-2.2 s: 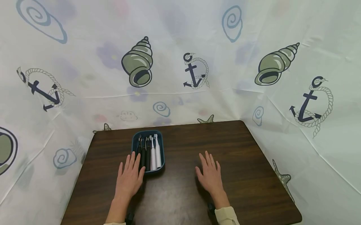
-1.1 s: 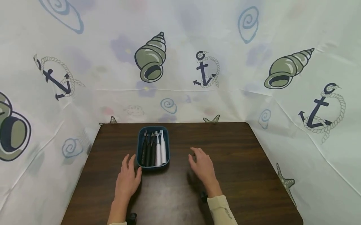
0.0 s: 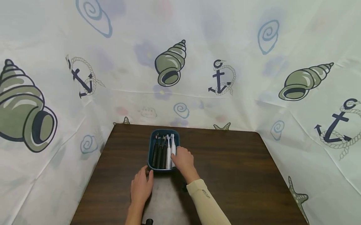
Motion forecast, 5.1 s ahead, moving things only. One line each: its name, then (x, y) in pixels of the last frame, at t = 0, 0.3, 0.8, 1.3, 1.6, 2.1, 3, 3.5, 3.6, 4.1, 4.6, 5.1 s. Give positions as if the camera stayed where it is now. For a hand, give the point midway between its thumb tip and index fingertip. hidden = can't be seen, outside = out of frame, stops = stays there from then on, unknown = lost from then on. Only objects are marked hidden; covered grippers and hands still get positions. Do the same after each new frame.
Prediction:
white electric toothbrush: (173, 150) (173, 149) (173, 148) (173, 148) (173, 148) (171, 146) (183, 136) (194, 133) (196, 133) (208, 135) (218, 142) (219, 146)
left hand: (145, 168) (145, 162) (145, 158) stops
right hand: (169, 153) (168, 156) (167, 154) (167, 152) (167, 152) (167, 152) (178, 136) (189, 133) (191, 134) (203, 137) (213, 143) (214, 147)

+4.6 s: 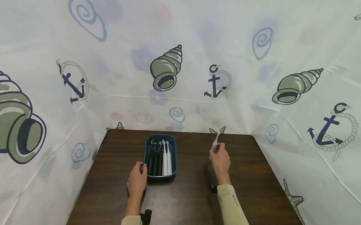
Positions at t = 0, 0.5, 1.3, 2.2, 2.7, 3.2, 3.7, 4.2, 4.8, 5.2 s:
right hand: (210, 147) (211, 151) (211, 152) (210, 154) (209, 155) (210, 153) (211, 151) (191, 151) (167, 153) (160, 156)

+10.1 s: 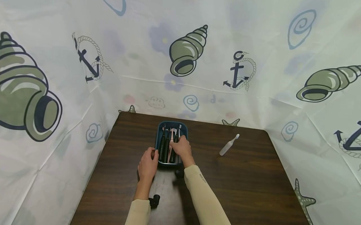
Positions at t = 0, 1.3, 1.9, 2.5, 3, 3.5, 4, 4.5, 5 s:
black electric toothbrush: (176, 142) (185, 143) (196, 141) (212, 143) (227, 146) (248, 152) (260, 148) (260, 149) (261, 152)
right hand: (170, 141) (179, 139) (189, 139) (204, 140) (219, 143) (238, 149) (250, 147) (250, 148) (253, 150)

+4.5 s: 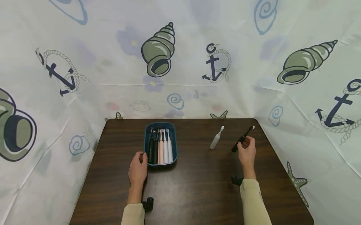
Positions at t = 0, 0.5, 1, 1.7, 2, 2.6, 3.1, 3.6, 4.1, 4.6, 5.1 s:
right hand: (237, 139) (240, 141) (239, 143) (238, 145) (238, 146) (243, 144) (243, 139) (222, 138) (194, 139) (173, 143) (165, 145)

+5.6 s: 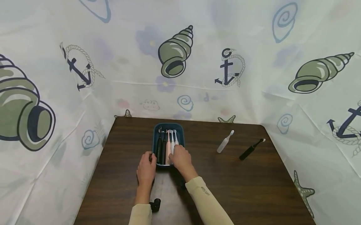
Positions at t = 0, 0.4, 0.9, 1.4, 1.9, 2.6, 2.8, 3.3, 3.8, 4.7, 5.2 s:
white electric toothbrush: (173, 146) (173, 146) (173, 146) (172, 145) (172, 145) (172, 145) (172, 145) (171, 144) (171, 143) (177, 137) (184, 136)
right hand: (168, 152) (168, 153) (168, 149) (168, 148) (169, 148) (168, 147) (168, 148) (167, 147) (167, 145) (172, 139) (180, 138)

